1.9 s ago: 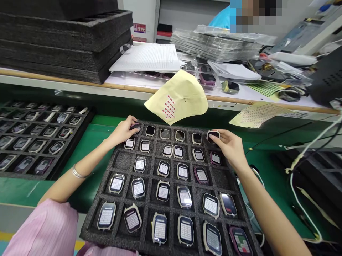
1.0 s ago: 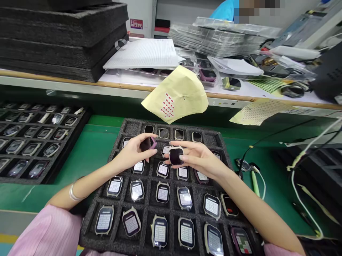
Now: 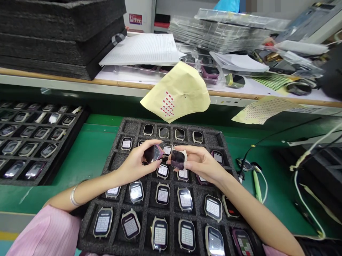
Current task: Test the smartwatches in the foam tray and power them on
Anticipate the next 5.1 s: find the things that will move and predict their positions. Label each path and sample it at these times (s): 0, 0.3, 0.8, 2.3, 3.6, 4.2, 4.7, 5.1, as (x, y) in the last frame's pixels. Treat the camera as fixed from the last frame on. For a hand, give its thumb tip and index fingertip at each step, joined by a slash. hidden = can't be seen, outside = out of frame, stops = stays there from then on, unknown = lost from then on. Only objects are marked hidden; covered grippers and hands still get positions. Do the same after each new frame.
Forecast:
left hand: (160, 161)/(163, 143) (160, 159)/(163, 144) (161, 159)/(164, 147) (158, 160)/(161, 148) (157, 161)/(160, 147) (156, 156)/(157, 143) (156, 156)/(159, 146) (157, 161)/(161, 149)
right hand: (185, 165)/(174, 148) (183, 165)/(173, 149) (181, 165)/(173, 149) (179, 166)/(172, 150) (177, 159)/(171, 145) (175, 165)/(169, 142) (178, 159)/(168, 143) (178, 164)/(169, 149)

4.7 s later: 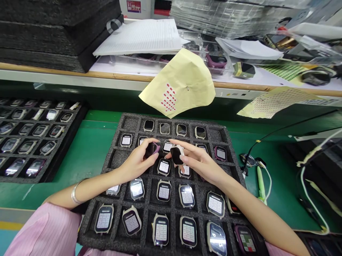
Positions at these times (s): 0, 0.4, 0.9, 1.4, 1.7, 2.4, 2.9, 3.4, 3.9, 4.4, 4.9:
silver smartwatch: (177, 155) (179, 157) (178, 157) (179, 159) (180, 159) (179, 159) (180, 160) (176, 155) (177, 156) (183, 157) (218, 135)
left hand: (157, 153)/(160, 143) (158, 158)/(162, 146) (157, 160)/(160, 148) (156, 159)/(158, 149) (156, 161)/(159, 150) (156, 159)/(160, 147) (158, 158)/(159, 145) (158, 159)/(158, 142) (157, 159)/(158, 142) (159, 159)/(157, 144) (161, 160)/(162, 147)
right hand: (179, 157)/(169, 140) (180, 161)/(170, 145) (179, 163)/(170, 147) (178, 164)/(170, 150) (179, 165)/(170, 149) (178, 165)/(169, 149) (180, 167)/(170, 150) (179, 158)/(170, 141) (178, 160)/(171, 142) (182, 168)/(175, 144) (217, 140)/(214, 129)

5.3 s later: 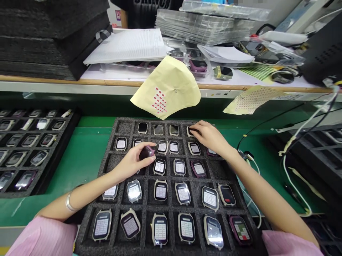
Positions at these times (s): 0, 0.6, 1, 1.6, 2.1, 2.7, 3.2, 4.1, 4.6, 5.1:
silver smartwatch: (191, 131) (189, 129) (175, 148) (165, 149) (166, 151) (166, 153) (168, 155) (169, 157) (166, 152) (171, 150)
left hand: (156, 157)/(156, 145) (158, 161)/(157, 153) (155, 154)/(156, 151) (154, 160)/(156, 150) (154, 160)/(156, 150) (154, 162)/(156, 152) (154, 163)/(157, 153) (154, 164)/(157, 152) (153, 153)/(154, 144) (149, 150)/(155, 143)
right hand: (193, 131)/(190, 130) (183, 128)/(185, 128) (170, 140)/(167, 139) (167, 154)/(161, 140) (168, 159)/(162, 144) (168, 161)/(162, 146) (169, 163)/(162, 147) (170, 165)/(163, 150) (171, 153)/(162, 142) (173, 156)/(166, 136)

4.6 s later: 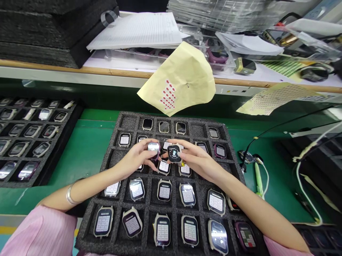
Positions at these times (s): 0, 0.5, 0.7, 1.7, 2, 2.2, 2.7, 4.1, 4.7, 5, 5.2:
purple smartwatch: (153, 150) (155, 152) (156, 152) (155, 152) (154, 150) (152, 148) (152, 149) (150, 152) (150, 154) stops
silver smartwatch: (174, 153) (179, 151) (181, 152) (181, 155) (189, 145) (200, 125) (203, 130) stops
silver smartwatch: (181, 128) (181, 128) (181, 128) (181, 128) (181, 128) (181, 128) (181, 128) (174, 154) (174, 156) stops
left hand: (158, 152)/(160, 143) (154, 149)/(161, 141) (155, 154)/(162, 143) (160, 151)/(161, 145) (161, 159)/(160, 140) (161, 159)/(159, 137) (161, 159)/(159, 139) (157, 158)/(158, 147) (156, 159)/(159, 149) (155, 161)/(159, 151) (156, 162)/(160, 151)
right hand: (178, 153)/(168, 141) (181, 157)/(173, 135) (182, 154)/(174, 135) (184, 150)/(173, 138) (185, 153)/(182, 129) (193, 133)/(193, 119) (190, 128)/(186, 126) (179, 160)/(172, 146) (176, 164)/(171, 148) (177, 164)/(171, 149) (178, 167)/(172, 151)

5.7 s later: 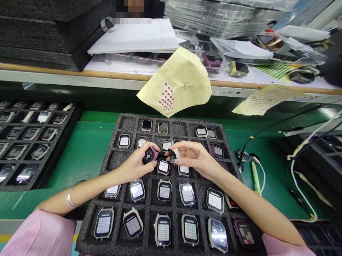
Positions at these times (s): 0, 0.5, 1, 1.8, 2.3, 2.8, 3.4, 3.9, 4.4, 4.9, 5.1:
silver smartwatch: (174, 155) (177, 158) (173, 152) (176, 152) (178, 146) (181, 129) stops
silver smartwatch: (162, 127) (162, 127) (162, 127) (162, 127) (162, 127) (162, 127) (169, 127) (173, 144) (174, 151) stops
left hand: (155, 161)/(159, 151) (155, 163)/(159, 153) (158, 157)/(158, 143) (152, 159)/(161, 146) (158, 162)/(158, 143) (154, 157)/(158, 143) (161, 160)/(161, 143) (156, 156)/(161, 147) (158, 157)/(160, 147) (158, 160)/(161, 150) (157, 160)/(161, 150)
right hand: (175, 162)/(170, 149) (179, 166)/(174, 151) (177, 153)/(169, 142) (177, 152)/(170, 138) (176, 155)/(172, 133) (173, 133)/(172, 123) (161, 127)/(162, 128) (176, 144)/(169, 131) (174, 155)/(168, 141) (174, 159)/(168, 144) (174, 158)/(170, 145)

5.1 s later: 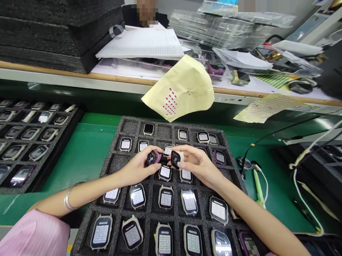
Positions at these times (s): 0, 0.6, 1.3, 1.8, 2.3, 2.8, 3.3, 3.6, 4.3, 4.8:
silver smartwatch: (177, 159) (179, 159) (177, 160) (178, 163) (177, 158) (177, 159) (178, 161) (177, 162) (164, 131) hidden
left hand: (159, 164)/(163, 154) (159, 164)/(163, 153) (159, 161)/(162, 151) (160, 164)/(162, 150) (156, 158)/(162, 147) (155, 161)/(164, 148) (162, 159)/(164, 151) (162, 157)/(163, 150) (162, 165)/(161, 148) (158, 163)/(159, 141)
right hand: (177, 164)/(173, 149) (180, 164)/(174, 150) (177, 168)/(172, 152) (178, 168)/(171, 153) (179, 158)/(171, 145) (178, 160)/(171, 144) (179, 156)/(170, 146) (178, 156)/(170, 147) (161, 140)/(160, 125) (143, 128)/(146, 123)

